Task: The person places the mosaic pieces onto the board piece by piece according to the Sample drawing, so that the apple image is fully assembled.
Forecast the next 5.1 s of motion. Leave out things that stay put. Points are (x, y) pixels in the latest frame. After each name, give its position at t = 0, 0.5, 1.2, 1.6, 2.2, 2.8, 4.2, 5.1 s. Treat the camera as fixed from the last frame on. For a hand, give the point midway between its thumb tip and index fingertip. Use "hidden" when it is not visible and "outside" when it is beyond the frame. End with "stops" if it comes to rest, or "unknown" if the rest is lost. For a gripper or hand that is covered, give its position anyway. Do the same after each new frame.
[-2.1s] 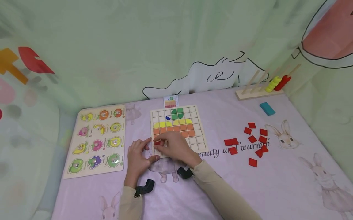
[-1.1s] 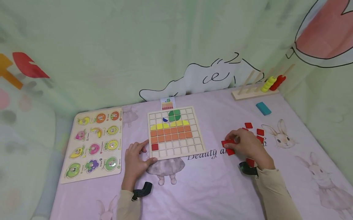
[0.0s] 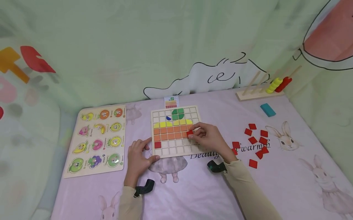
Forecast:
red square tile: (190, 134) (166, 143) stops
red square tile: (236, 145) (236, 145) (236, 145) (236, 145) (236, 144) (220, 135) (172, 143) (172, 143)
right hand: (198, 134) (174, 144) (174, 143) (202, 138) (243, 145) (226, 131) (181, 144) (249, 130)

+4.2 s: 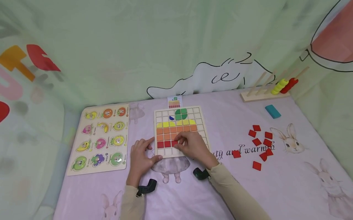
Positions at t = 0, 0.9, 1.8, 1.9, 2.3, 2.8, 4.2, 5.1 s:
red square tile: (252, 133) (253, 133) (224, 126) (217, 126) (188, 136) (181, 142) stops
red square tile: (256, 128) (256, 128) (256, 128) (256, 128) (256, 128) (256, 128) (259, 128) (211, 125)
right hand: (184, 144) (253, 132) (232, 126) (224, 126) (197, 137) (191, 143) (265, 128) (219, 125)

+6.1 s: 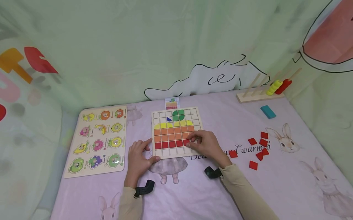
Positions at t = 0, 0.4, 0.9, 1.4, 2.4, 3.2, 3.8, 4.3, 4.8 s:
red square tile: (264, 135) (264, 135) (264, 134) (265, 134) (195, 137) (193, 141) stops
right hand: (196, 142) (205, 137) (267, 131) (273, 136) (203, 138) (203, 141) (203, 142) (244, 138) (240, 154)

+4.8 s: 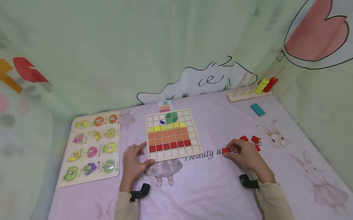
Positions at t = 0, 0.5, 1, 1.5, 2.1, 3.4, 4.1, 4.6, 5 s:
red square tile: (226, 151) (228, 143) (225, 142) stops
red quarter-circle tile: (258, 148) (258, 148) hidden hidden (257, 151) (259, 144) (263, 140) (232, 137) (186, 135)
right hand: (233, 152) (232, 143) (248, 141) (265, 147) (263, 152) (266, 145) (270, 140) (239, 139) (193, 137)

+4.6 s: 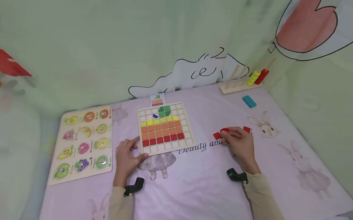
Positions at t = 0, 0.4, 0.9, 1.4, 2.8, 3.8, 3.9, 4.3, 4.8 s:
red square tile: (217, 136) (217, 136) (217, 136) (217, 136) (217, 136) (218, 134) (218, 133) (210, 133) (199, 137)
red quarter-circle tile: (224, 130) (179, 130) (147, 148) stops
right hand: (231, 131) (186, 131) (157, 147) (156, 146) (170, 139) (226, 136) (226, 135) (217, 133) (206, 136)

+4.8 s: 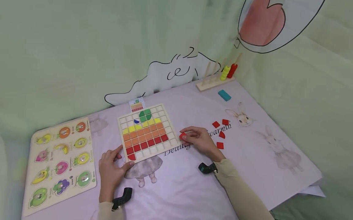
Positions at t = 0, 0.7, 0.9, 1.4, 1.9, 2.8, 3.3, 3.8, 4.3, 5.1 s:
red square tile: (183, 136) (183, 135) (182, 136) (169, 132) (139, 153) stops
red square tile: (216, 124) (216, 124) (216, 124) (216, 124) (216, 124) (216, 124) (216, 124) (214, 125) (187, 122) (187, 120)
right hand: (189, 135) (190, 137) (190, 136) (177, 133) (147, 150) (148, 151) (190, 125) (223, 126) (199, 124) (193, 121)

